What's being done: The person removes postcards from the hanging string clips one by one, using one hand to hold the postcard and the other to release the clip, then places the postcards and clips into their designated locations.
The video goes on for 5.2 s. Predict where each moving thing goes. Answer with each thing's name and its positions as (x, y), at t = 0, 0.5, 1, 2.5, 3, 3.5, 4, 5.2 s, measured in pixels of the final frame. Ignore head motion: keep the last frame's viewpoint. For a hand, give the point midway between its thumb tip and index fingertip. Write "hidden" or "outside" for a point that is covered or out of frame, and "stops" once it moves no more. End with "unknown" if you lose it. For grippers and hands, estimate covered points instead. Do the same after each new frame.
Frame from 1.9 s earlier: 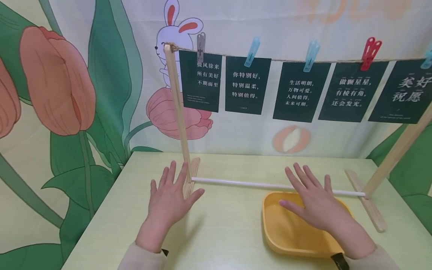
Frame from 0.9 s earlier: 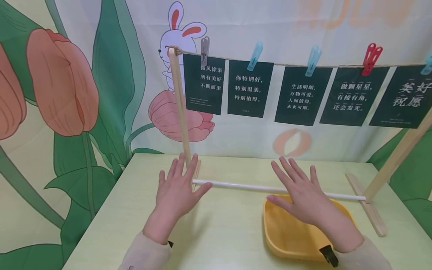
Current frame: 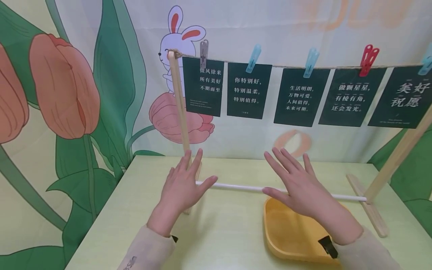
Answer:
left hand: (204, 160) (207, 153) (209, 144) (203, 126) (201, 123) (199, 119) (198, 115) (198, 106)
right hand: (255, 168) (252, 163) (246, 158) (231, 138) unknown

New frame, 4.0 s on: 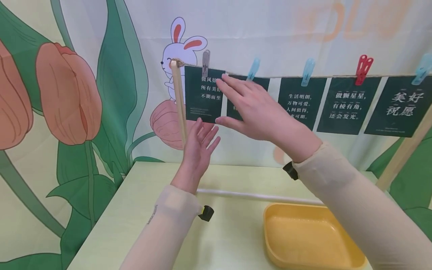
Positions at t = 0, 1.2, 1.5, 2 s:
left hand: (199, 121) (199, 112) stops
right hand: (213, 106) (200, 78) (199, 70) (198, 63)

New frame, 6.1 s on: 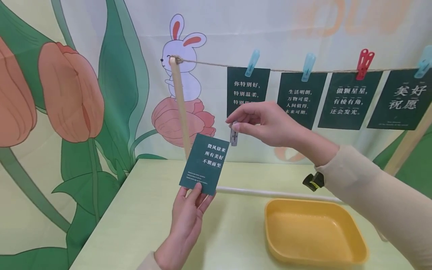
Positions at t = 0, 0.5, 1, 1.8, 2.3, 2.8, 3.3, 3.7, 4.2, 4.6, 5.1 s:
dark green postcard reading 微风徐来: (205, 164) (211, 184) (214, 201) (217, 214) (224, 223) (228, 227) (229, 227) stops
gray clothespin: (234, 134) (252, 164) (269, 186) (281, 213) (284, 226) (281, 229) stops
left hand: (196, 174) (201, 191) (206, 205) (210, 216) (214, 224) (215, 230) (210, 232) (205, 230) (208, 218) (214, 206) (222, 190)
right hand: (225, 128) (239, 157) (255, 178) (265, 201) (268, 212) (267, 215) (267, 216) (267, 216) (267, 215) (263, 209) (261, 193)

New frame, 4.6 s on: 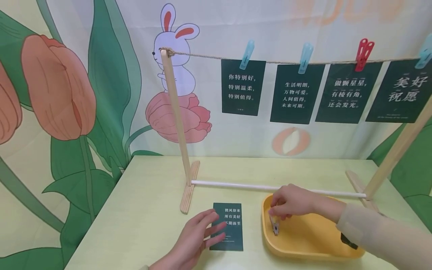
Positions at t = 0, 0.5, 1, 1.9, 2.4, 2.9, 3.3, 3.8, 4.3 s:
left hand: (210, 203) (218, 187) (223, 167) (226, 142) (224, 131) (220, 121) (219, 115) (220, 108) (223, 107)
right hand: (260, 205) (258, 189) (257, 173) (256, 145) (257, 128) (257, 102) (255, 78) (249, 64) (243, 55)

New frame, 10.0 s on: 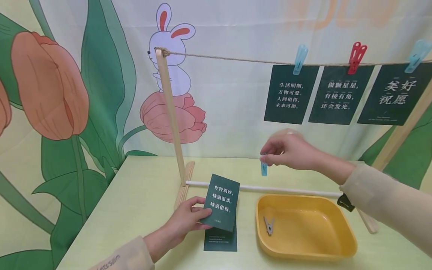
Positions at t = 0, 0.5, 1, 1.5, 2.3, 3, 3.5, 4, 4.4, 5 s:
dark green postcard reading 你特别好: (221, 202) (221, 216) (221, 221) (221, 223) (221, 224) stops
light blue clothespin: (264, 166) (272, 190) (281, 210) (284, 225) (282, 227) stops
left hand: (207, 199) (208, 210) (207, 213) (207, 213) (202, 215) (200, 214) (206, 201) (219, 180) (228, 163) (240, 141)
right hand: (252, 157) (259, 179) (266, 197) (270, 209) (269, 212) (268, 211) (265, 199) (262, 185) (262, 171) (267, 140)

